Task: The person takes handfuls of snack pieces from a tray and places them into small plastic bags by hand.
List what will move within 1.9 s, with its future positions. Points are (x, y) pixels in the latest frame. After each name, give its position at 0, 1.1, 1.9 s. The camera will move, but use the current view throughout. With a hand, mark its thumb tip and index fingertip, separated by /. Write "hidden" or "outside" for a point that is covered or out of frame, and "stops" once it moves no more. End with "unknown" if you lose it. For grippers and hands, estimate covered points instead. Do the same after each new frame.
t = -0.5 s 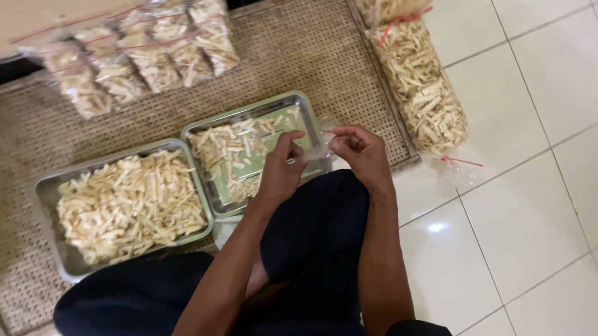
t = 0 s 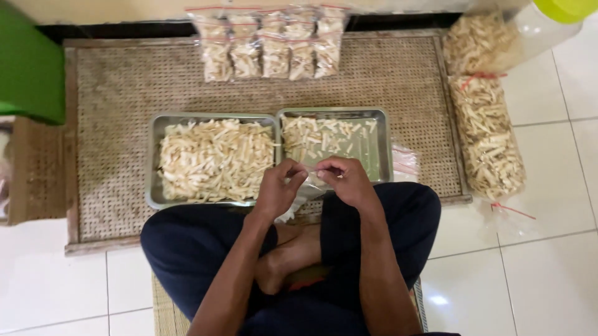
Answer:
small clear plastic bag: (313, 181) (277, 192) (273, 182)
left hand: (306, 173)/(305, 173) (264, 187)/(263, 192) (281, 186)/(264, 162)
right hand: (319, 175)/(316, 170) (287, 177)/(287, 178) (278, 174)/(281, 174)

